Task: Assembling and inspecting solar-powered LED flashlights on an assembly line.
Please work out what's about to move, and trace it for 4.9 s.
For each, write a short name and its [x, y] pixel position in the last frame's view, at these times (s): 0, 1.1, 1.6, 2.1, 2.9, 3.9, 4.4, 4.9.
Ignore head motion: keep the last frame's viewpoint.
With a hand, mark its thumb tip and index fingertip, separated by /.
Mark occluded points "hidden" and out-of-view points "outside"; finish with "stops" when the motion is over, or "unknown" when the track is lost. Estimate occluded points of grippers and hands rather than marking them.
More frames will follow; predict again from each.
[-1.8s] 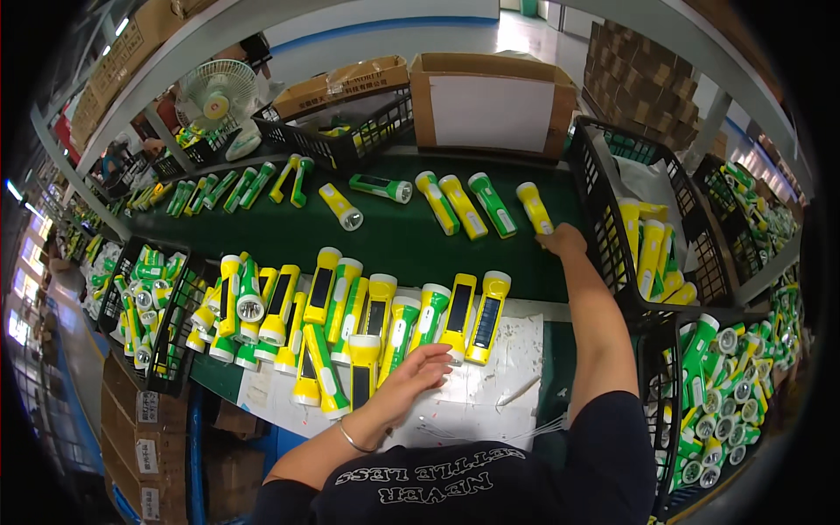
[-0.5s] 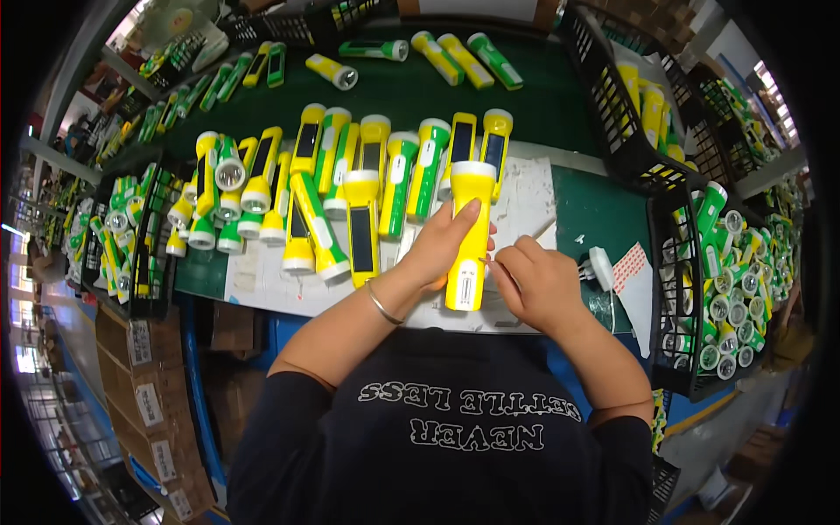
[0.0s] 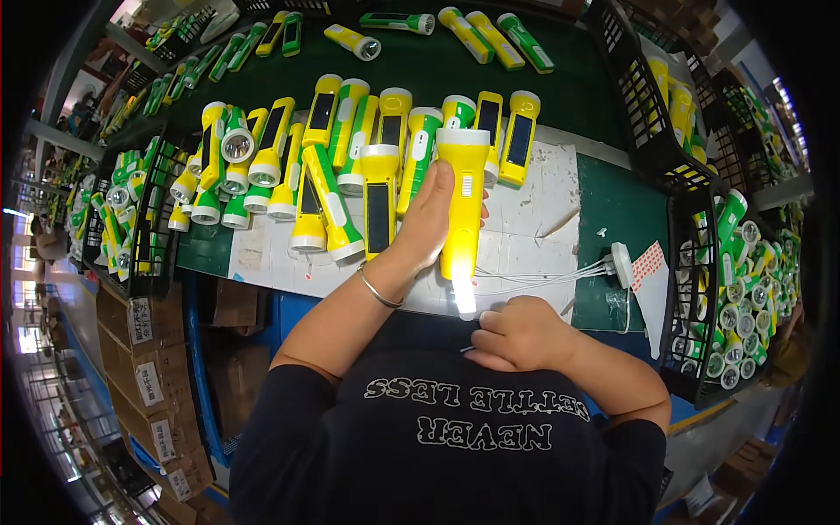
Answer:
yellow and green solar flashlight: [462, 206] [478, 235] [480, 221] [482, 208] [491, 199] [690, 108] hidden hidden
green and yellow solar flashlight: [526, 42] [526, 42] [526, 42] [526, 42] [526, 42] [526, 42] [564, 31] [512, 146]
white charger with cables: [571, 276] [612, 256] [577, 268] [598, 258] [605, 254] [639, 211] stops
left hand: [444, 165]/[474, 178] [454, 279]/[456, 238] unknown
right hand: [476, 355]/[493, 348] [515, 254]/[512, 197] [466, 272]/[472, 261] [510, 225]/[508, 226] [515, 241]/[519, 242] [658, 113]/[695, 117] [568, 80]/[584, 80] [526, 233]/[547, 205]

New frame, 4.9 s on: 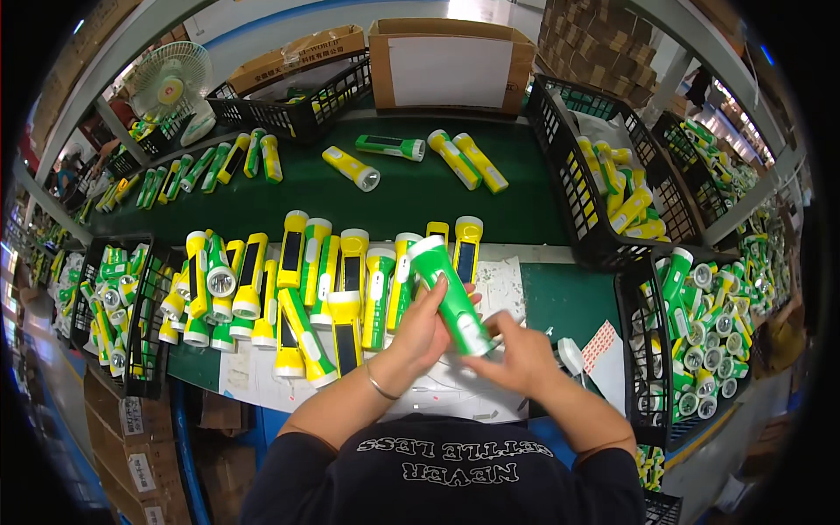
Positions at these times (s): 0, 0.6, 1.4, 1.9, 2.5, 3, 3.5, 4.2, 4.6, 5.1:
green and yellow solar flashlight: [450, 297] [435, 346] [411, 331] [421, 355] [429, 364] [421, 337] [433, 333] [452, 309] [694, 301] hidden
yellow and green solar flashlight: [480, 163] [480, 163] [480, 163] [480, 163] [480, 163] [480, 163] [480, 163] [480, 163] [480, 163] [521, 167]
white charger with cables: [566, 357] [545, 384] [515, 386] [554, 371] [562, 361] [538, 369] [544, 365] [545, 373] stops
left hand: [436, 279]/[455, 281] [434, 315]/[447, 323] [387, 300]/[423, 305] [437, 344]/[430, 327] [395, 397]/[390, 365] [431, 370]/[411, 328] [438, 365]/[416, 325] [448, 351]/[442, 305] [435, 346]/[433, 303] [421, 337]/[421, 304]
right hand: [475, 354]/[493, 326] [477, 367]/[478, 362] [436, 432]/[449, 425] [467, 333]/[486, 335] [477, 377]/[471, 319] [445, 346]/[448, 339] [462, 343]/[461, 346] [465, 379]/[479, 354] [685, 309]/[699, 325] [526, 195]/[543, 189]

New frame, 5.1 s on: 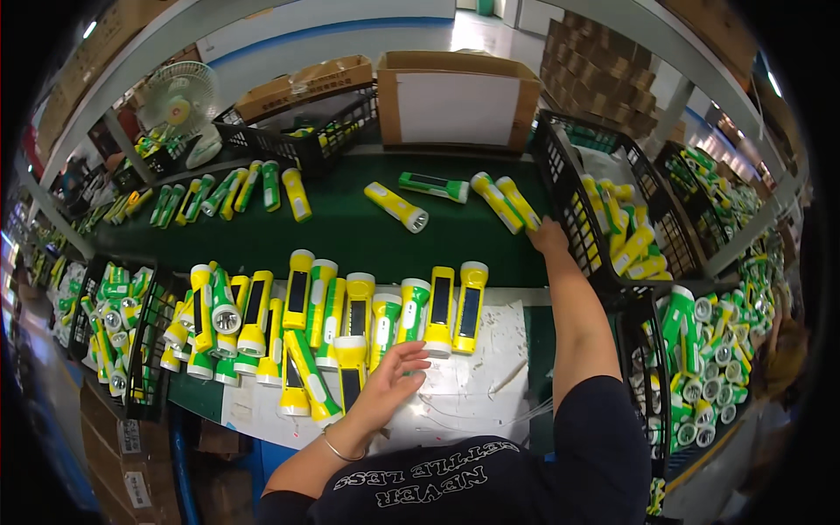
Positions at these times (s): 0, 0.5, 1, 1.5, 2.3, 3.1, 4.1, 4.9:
yellow and green solar flashlight: [520, 203] [456, 333] [428, 375] [434, 380] [411, 363] [413, 386] [419, 393] [429, 390]
white charger with cables: [528, 416] [535, 415] [543, 414] [536, 412] [524, 418] [538, 412] [533, 408] [548, 403]
left hand: [422, 379]/[422, 346] [447, 317]/[461, 314] [422, 349]/[441, 354] [435, 361]/[445, 356] [390, 346]/[416, 338] [426, 378]/[422, 361] [417, 421]/[411, 371] [424, 388]/[431, 371]
right hand: [524, 230]/[542, 223] [478, 386]/[496, 359] [467, 416]/[475, 396] [455, 409]/[460, 406] [434, 420]/[442, 419] [451, 382]/[476, 387] [436, 394]/[441, 382] [464, 385]/[463, 383]

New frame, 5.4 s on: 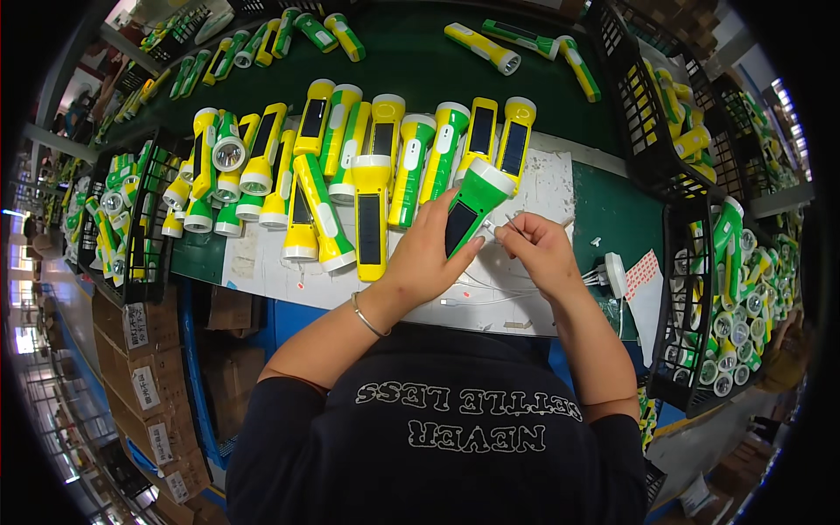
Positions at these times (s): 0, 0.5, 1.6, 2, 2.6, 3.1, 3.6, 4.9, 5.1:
yellow and green solar flashlight: [470, 213] [472, 213] [692, 111] hidden hidden hidden hidden hidden hidden
yellow and green solar flashlight: [579, 68] [579, 68] [579, 68] [593, 69] [520, 140] [472, 222] [465, 226] [493, 272] [477, 245]
white charger with cables: [595, 277] [593, 276] [590, 278] [590, 278] [590, 278] [603, 291] [600, 289] [614, 303] [614, 303]
left hand: [476, 246]/[452, 194] [478, 247]/[455, 192] [472, 234]/[478, 182] [462, 218]/[472, 190] [480, 151]/[501, 150] [469, 189]/[485, 203] [468, 190]/[480, 204] [496, 226]/[517, 232] [483, 209]/[489, 215]
right hand: [499, 232]/[502, 238] [498, 228]/[501, 235] [678, 125]/[689, 151] [607, 76]/[620, 77] [536, 198]/[535, 203] [517, 262]/[517, 251] [491, 271]/[502, 269] [463, 309]/[456, 310] [473, 285]/[464, 289]

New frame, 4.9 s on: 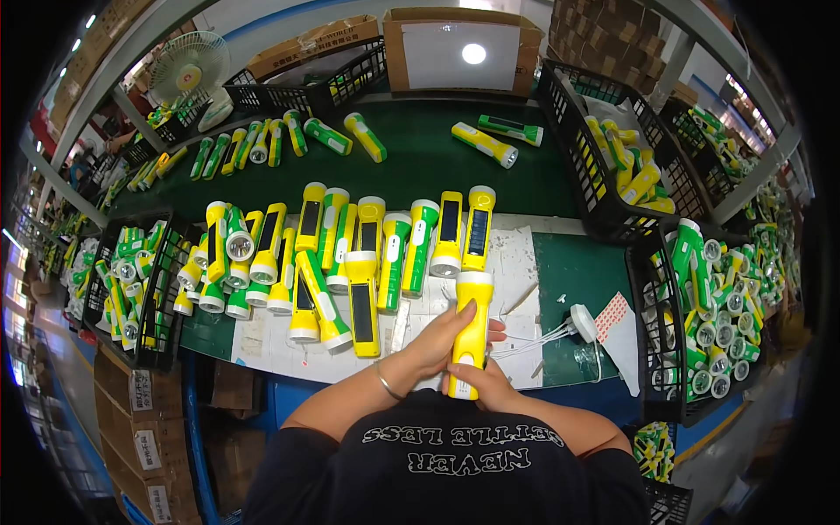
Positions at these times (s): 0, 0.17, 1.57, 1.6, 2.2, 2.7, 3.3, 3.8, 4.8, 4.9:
yellow and green solar flashlight: [470, 335] [454, 314] [452, 299] [453, 303] [435, 305] [434, 304] [455, 293] [457, 277] hidden hidden
yellow and green solar flashlight: [484, 144] [484, 144] [484, 144] [484, 144] [484, 144] [484, 144] [484, 144] [484, 144] [498, 147] [486, 186]
white charger with cables: [549, 336] [549, 336] [549, 336] [549, 336] [549, 336] [543, 325] [551, 325] [560, 316] stops
left hand: [468, 296]/[487, 299] [455, 284]/[463, 288] [464, 324]/[449, 285] [462, 326]/[450, 286] [436, 345]/[426, 299] [445, 328]/[424, 283] [456, 322]/[434, 274] [464, 298]/[456, 259] [428, 269]/[455, 272] [425, 256]/[474, 275]
right hand: [447, 369]/[442, 371] [454, 348]/[448, 354] [480, 291]/[488, 281] [479, 295]/[485, 280] [469, 311]/[464, 279] [476, 309]/[475, 307] [478, 309]/[474, 310] [465, 328]/[472, 305] [530, 173]/[534, 157] [532, 204]/[519, 182]

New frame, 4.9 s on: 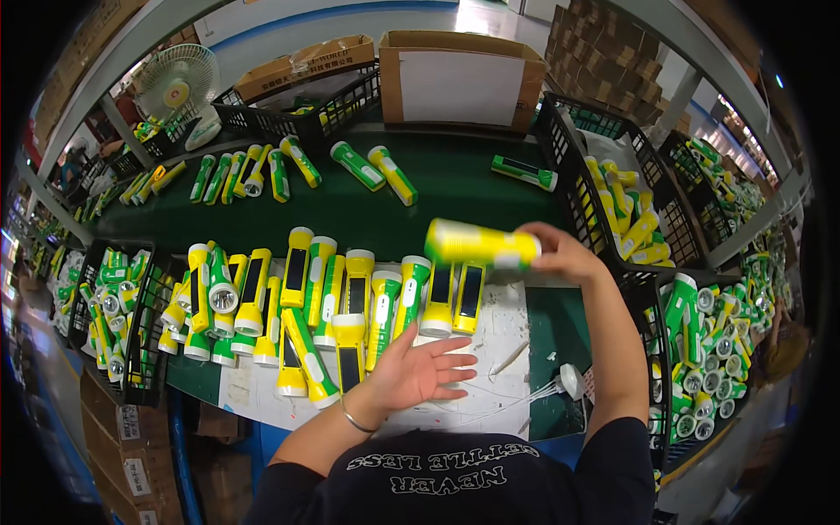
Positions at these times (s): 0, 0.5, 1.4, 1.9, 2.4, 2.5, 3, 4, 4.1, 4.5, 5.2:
yellow and green solar flashlight: [483, 245] [438, 368] [444, 370] [428, 367] [448, 385] [448, 384] [444, 389] [404, 365] [379, 358] [158, 392] [125, 456]
white charger with cables: [543, 391] [543, 391] [545, 401] [533, 407] [485, 417] [485, 417] [485, 417] [546, 390] [549, 389] [495, 390] [496, 388]
left hand: [417, 326]/[466, 344] [438, 343]/[457, 349] [438, 346]/[454, 345] [419, 347]/[434, 339] [445, 403]/[439, 370] [423, 408]/[422, 376] [425, 419]/[426, 385] [387, 371]/[411, 360] [364, 372]/[386, 352] [175, 414]/[155, 393] [120, 467]/[123, 457]
right hand: [530, 268]/[518, 240] [491, 372]/[492, 350] [458, 402]/[463, 397] [430, 415]/[459, 416] [475, 391]/[477, 350] [484, 394]/[485, 349] [481, 391]/[481, 347] [451, 368]/[457, 363] [451, 366]/[458, 361] [471, 353]/[476, 353] [477, 351]/[483, 351]

